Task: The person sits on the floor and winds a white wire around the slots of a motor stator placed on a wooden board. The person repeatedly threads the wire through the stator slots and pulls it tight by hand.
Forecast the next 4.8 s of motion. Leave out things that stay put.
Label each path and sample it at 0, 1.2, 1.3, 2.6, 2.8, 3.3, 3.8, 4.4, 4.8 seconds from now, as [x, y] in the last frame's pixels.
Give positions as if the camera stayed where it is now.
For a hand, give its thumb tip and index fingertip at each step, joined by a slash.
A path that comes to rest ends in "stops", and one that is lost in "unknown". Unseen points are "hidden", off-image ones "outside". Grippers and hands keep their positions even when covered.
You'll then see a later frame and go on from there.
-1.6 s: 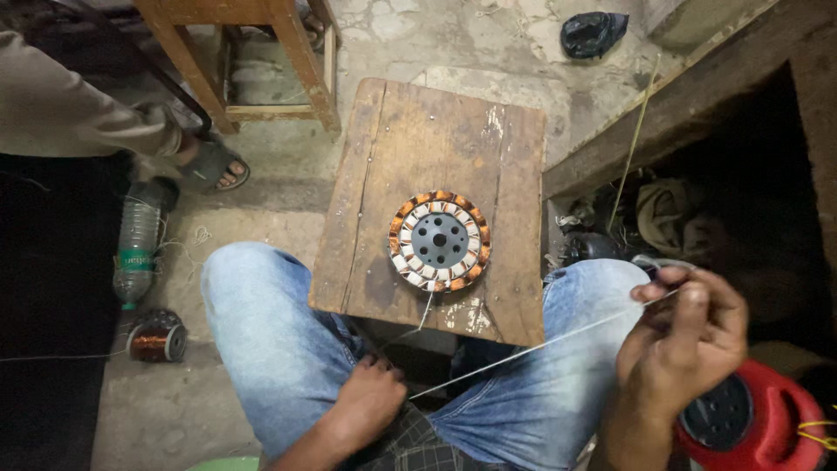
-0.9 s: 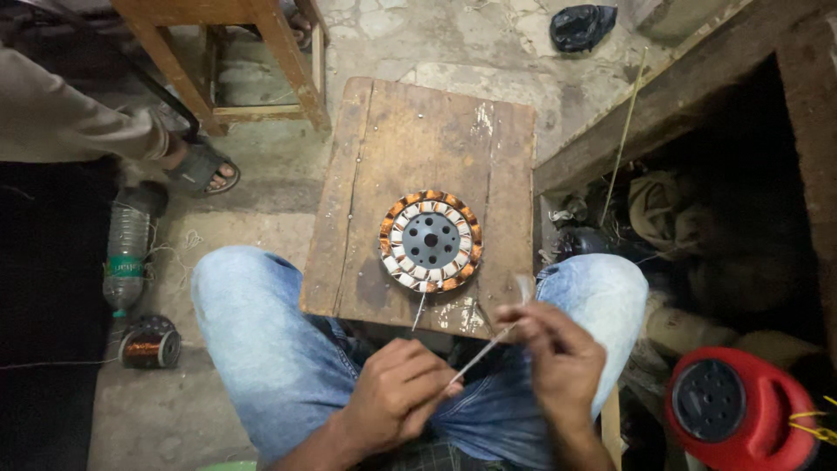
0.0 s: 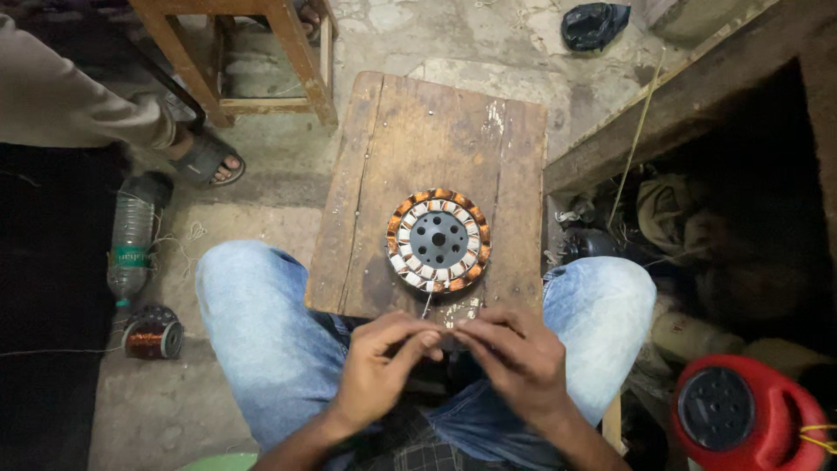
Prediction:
white wire: [442, 334] [462, 330] [461, 331] [423, 365] [412, 342] [440, 366] [423, 363] [416, 363] [426, 370]
left hand: [434, 338]/[441, 332] [413, 310]/[415, 293] [415, 313]/[421, 295] [434, 419]/[454, 399] [398, 413]/[426, 391] [442, 449]/[453, 440] [430, 457]/[445, 447] [424, 448]/[438, 439] outside
right hand: [468, 339]/[470, 321] [451, 278]/[451, 268] [450, 280]/[450, 269] [453, 382]/[443, 363] [454, 420]/[444, 416] [436, 311]/[448, 306] [470, 381]/[474, 365] [478, 437]/[474, 426] [425, 315]/[436, 308]

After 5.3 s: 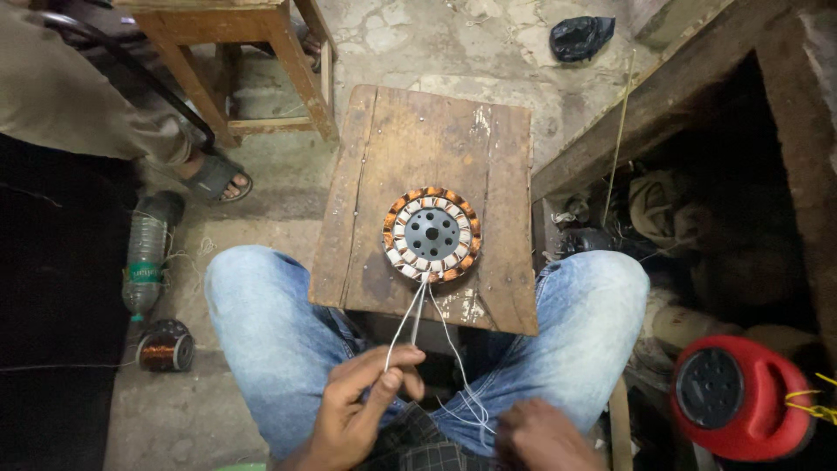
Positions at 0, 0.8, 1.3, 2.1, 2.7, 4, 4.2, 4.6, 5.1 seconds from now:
white wire: [403, 327] [427, 289] [426, 241] [425, 247] [432, 375] [471, 402] [474, 386] [421, 376] [319, 344]
left hand: [400, 373]/[419, 358] [411, 239]/[416, 223] [388, 280]/[401, 253] [405, 301]/[430, 273] [406, 297]/[426, 268] [415, 398]/[416, 385] [419, 394]/[418, 359] [381, 389]/[379, 382] [414, 408]/[414, 358]
right hand: [507, 448]/[500, 436] [442, 322]/[433, 304] [433, 266]/[440, 258] [426, 315]/[438, 299] [432, 320]/[451, 301] [555, 417]/[550, 422] [550, 408]/[541, 408] [472, 392]/[464, 377] [454, 390]/[449, 378]

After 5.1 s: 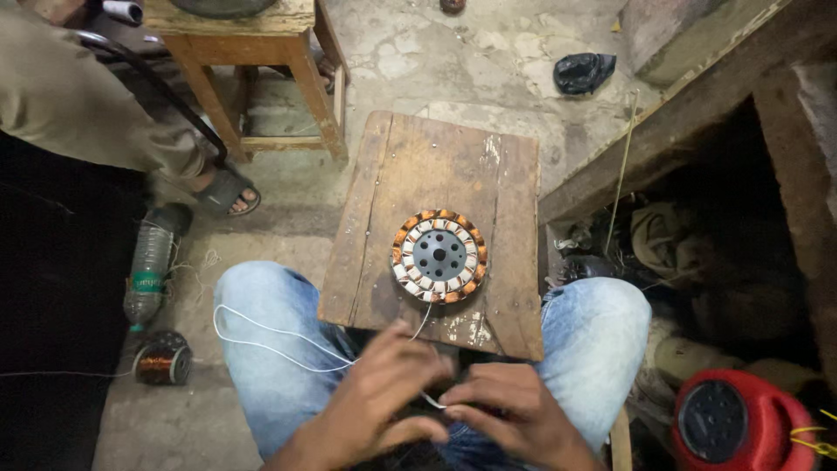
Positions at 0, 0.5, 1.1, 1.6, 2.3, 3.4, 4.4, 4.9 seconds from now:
white wire: [327, 360] [362, 331] [367, 344] [291, 324] [339, 357] [301, 317] [314, 335] [309, 341]
left hand: [421, 429]/[422, 377] [274, 307]/[245, 278] [310, 362]/[320, 367] [410, 385]/[413, 359] [452, 375]/[470, 403] [433, 337]/[436, 332] [419, 324]/[417, 311] [416, 324]/[420, 304]
right hand: [460, 411]/[456, 399] [504, 374]/[498, 359] [537, 342]/[532, 320] [493, 370]/[490, 352] [476, 362]/[472, 351] [476, 351]/[481, 340] [479, 295]/[479, 286] [452, 291]/[449, 280]

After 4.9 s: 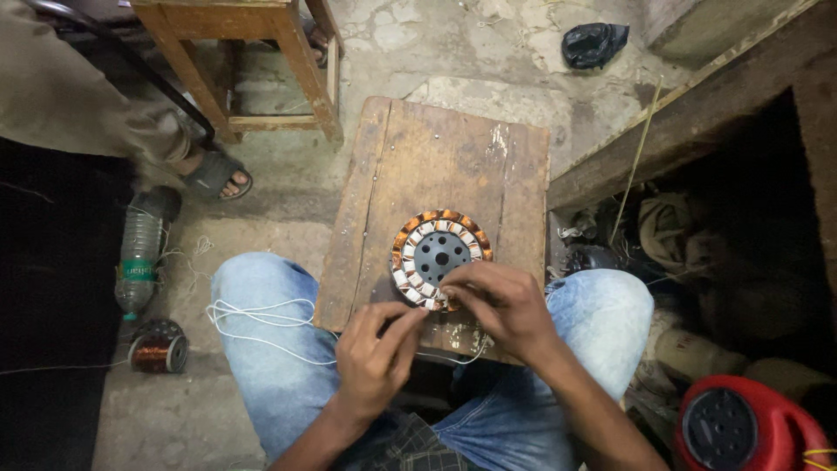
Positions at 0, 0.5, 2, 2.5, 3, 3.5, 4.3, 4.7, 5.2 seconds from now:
white wire: [303, 347] [301, 347] [419, 383] [376, 341] [425, 364] [427, 363] [428, 362] [424, 355] [446, 343]
left hand: [415, 326]/[419, 307] [425, 338]/[436, 317] [441, 429]/[444, 420] [360, 354]/[397, 360] [423, 410]/[433, 411] [429, 410]/[435, 406] [429, 410]/[437, 407] [419, 405]/[433, 408] [456, 390]/[453, 372]
right hand: [453, 292]/[449, 281] [446, 285]/[446, 272] [447, 437]/[444, 419] [448, 430]/[440, 423] [429, 365]/[429, 349] [442, 348]/[453, 334] [423, 347]/[430, 339] [462, 379]/[472, 364] [439, 357]/[434, 336]

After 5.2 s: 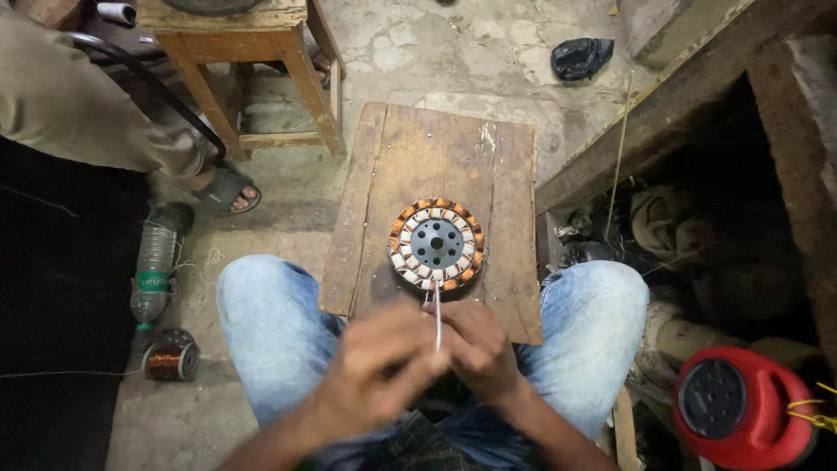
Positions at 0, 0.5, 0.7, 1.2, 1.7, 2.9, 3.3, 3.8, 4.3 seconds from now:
white wire: [438, 321] [438, 252] [434, 251] [432, 254] [434, 257] [416, 360] [419, 346] [461, 383] [489, 392]
left hand: [446, 355]/[444, 341] [402, 272]/[410, 253] [415, 303]/[420, 282] [412, 309]/[431, 285] [417, 308]/[429, 279] [411, 309]/[428, 283] [445, 413]/[448, 391] [437, 399]/[413, 401] [422, 443]/[419, 417]
right hand: [435, 341]/[429, 319] [441, 276]/[438, 268] [444, 277]/[439, 268] [443, 273]/[441, 263] [432, 327]/[443, 317] [415, 437]/[410, 426] [456, 454]/[459, 456] [505, 414]/[504, 424] [614, 391]/[606, 333]

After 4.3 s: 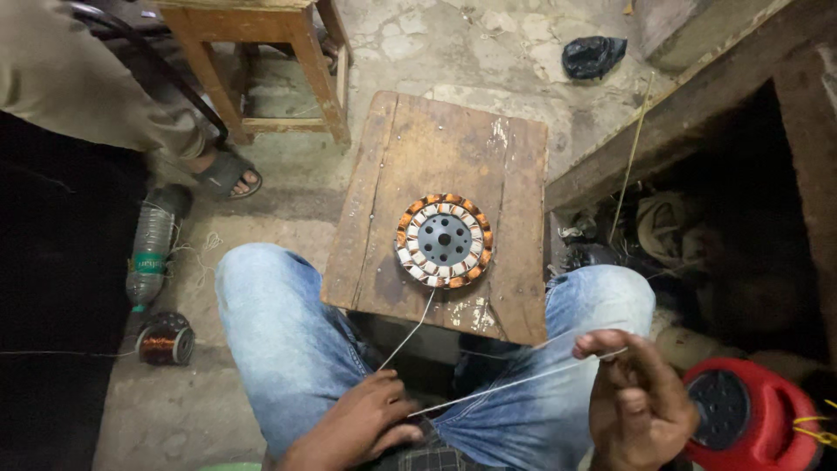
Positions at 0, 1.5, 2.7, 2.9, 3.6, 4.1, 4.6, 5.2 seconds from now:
white wire: [490, 390] [370, 342] [336, 285] [324, 300] [428, 421] [459, 370] [311, 358] [287, 339]
left hand: [420, 437]/[418, 410] [404, 387]/[390, 331] [410, 337]/[410, 334] [454, 407]/[442, 395] [483, 351]/[482, 323] [466, 311]/[468, 293] [431, 285]/[425, 282] [428, 310]/[412, 313]
right hand: [621, 395]/[614, 337] [472, 396]/[472, 385] [504, 315]/[505, 295] [531, 285]/[536, 271] [506, 340]/[500, 327] [524, 303]/[519, 262] [483, 290]/[490, 280] [471, 274]/[479, 267]

